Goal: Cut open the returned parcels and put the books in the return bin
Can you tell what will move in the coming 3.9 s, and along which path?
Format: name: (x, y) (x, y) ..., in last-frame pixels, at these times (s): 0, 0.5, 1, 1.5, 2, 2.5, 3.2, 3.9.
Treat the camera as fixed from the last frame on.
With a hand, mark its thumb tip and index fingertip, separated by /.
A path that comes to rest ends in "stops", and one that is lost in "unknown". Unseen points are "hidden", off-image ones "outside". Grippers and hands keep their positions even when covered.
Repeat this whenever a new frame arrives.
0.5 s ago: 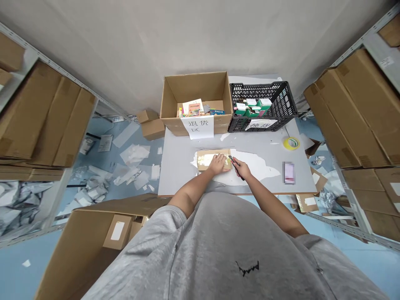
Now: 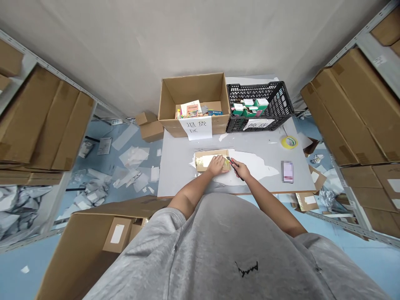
red and black utility knife: hidden (236, 171) (240, 164) (236, 157) stops
left hand: (229, 171)/(225, 163) (230, 170)/(225, 161) (219, 170)/(215, 159) (209, 169)/(206, 160) (205, 174)/(204, 174) (206, 166)/(202, 152) (208, 164)/(201, 149) (194, 162)/(196, 152)

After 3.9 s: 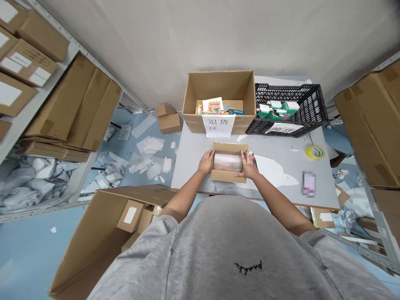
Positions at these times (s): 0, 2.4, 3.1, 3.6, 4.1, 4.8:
left hand: (212, 160)/(214, 150) (223, 159)/(221, 157) (225, 155)/(226, 153) (226, 158)/(229, 154) (226, 159)/(226, 158) (226, 159)/(226, 160)
right hand: (234, 176)/(242, 152) (233, 172)/(238, 150) (232, 172)/(236, 150) (238, 155)/(236, 153) (241, 157)/(238, 155) (240, 158)/(238, 157)

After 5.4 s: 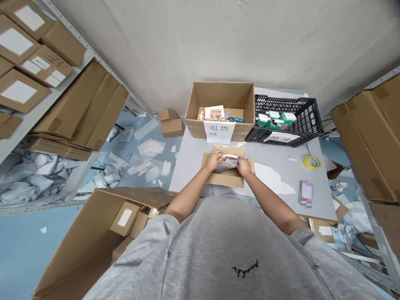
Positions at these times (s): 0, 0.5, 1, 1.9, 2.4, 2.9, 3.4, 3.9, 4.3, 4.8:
book with American flag cover: (231, 158) (228, 159) (232, 156) (232, 145) (227, 143) (223, 150) (223, 153) (223, 151) (223, 151) (232, 149)
left hand: (225, 157)/(227, 158) (226, 160)/(228, 159) (225, 157)/(225, 158) (226, 147)/(222, 142) (229, 141)/(231, 142) (216, 142)/(219, 140) (217, 147)/(217, 143) (223, 146)/(229, 151) (214, 141)/(218, 142) (225, 146)/(224, 146)
right hand: (238, 164)/(236, 163) (230, 159)/(230, 159) (237, 148)/(239, 147) (239, 148)/(241, 143) (231, 150)/(231, 145) (232, 151)/(232, 147) (229, 154)/(229, 152) (222, 159)/(224, 154) (229, 155)/(232, 151) (242, 152)/(239, 152)

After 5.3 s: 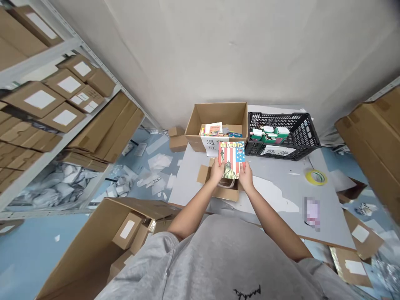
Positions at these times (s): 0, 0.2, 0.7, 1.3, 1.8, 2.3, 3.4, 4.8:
book with American flag cover: (231, 159) (227, 159) (208, 126) (212, 130) (213, 131) (213, 131) (213, 131) hidden
left hand: (224, 161)/(223, 157) (219, 161)/(217, 156) (206, 131)/(196, 121) (214, 130)/(212, 129) (201, 149)/(202, 150) (217, 175)/(211, 170) (229, 173)/(227, 166) (110, 279)/(97, 294)
right hand: (242, 163)/(239, 161) (236, 163)/(235, 157) (215, 131)/(219, 122) (213, 137)/(215, 133) (230, 152)/(232, 150) (237, 181)/(240, 176) (243, 172)/(242, 163) (117, 249)/(108, 245)

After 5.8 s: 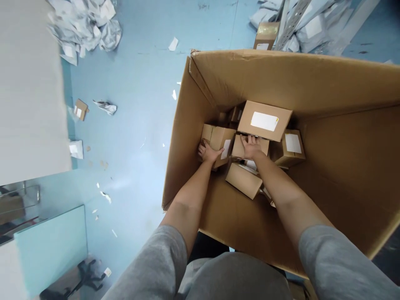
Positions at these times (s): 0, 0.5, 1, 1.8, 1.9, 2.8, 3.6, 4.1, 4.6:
wide taped cardboard parcel: (217, 145) (217, 144) (217, 140) (221, 129) (220, 130) outside outside outside outside
narrow cardboard parcel with white label: (250, 148) (260, 154) (265, 134) (265, 136) (264, 137) hidden outside outside outside
left hand: (223, 150)/(204, 140) (222, 146)/(207, 141) (214, 149)/(205, 149) (236, 146)/(212, 135) (234, 146)/(212, 136) unknown
right hand: (241, 159)/(242, 136) (244, 156)/(264, 138) (246, 137)/(273, 121) (252, 146)/(274, 123) (251, 147)/(275, 124) unknown

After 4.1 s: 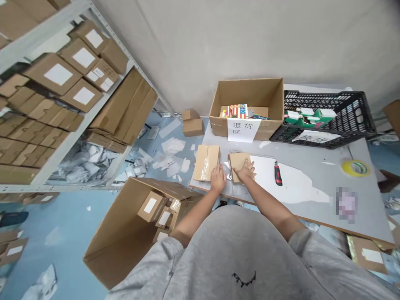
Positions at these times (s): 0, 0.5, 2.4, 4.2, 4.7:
narrow cardboard parcel with white label: (241, 167) (248, 163) (249, 161) (251, 167) (251, 164)
left hand: (226, 175)/(222, 165) (245, 171)/(238, 161) (239, 160)/(236, 158) (239, 162)/(237, 160) (241, 164)/(237, 158)

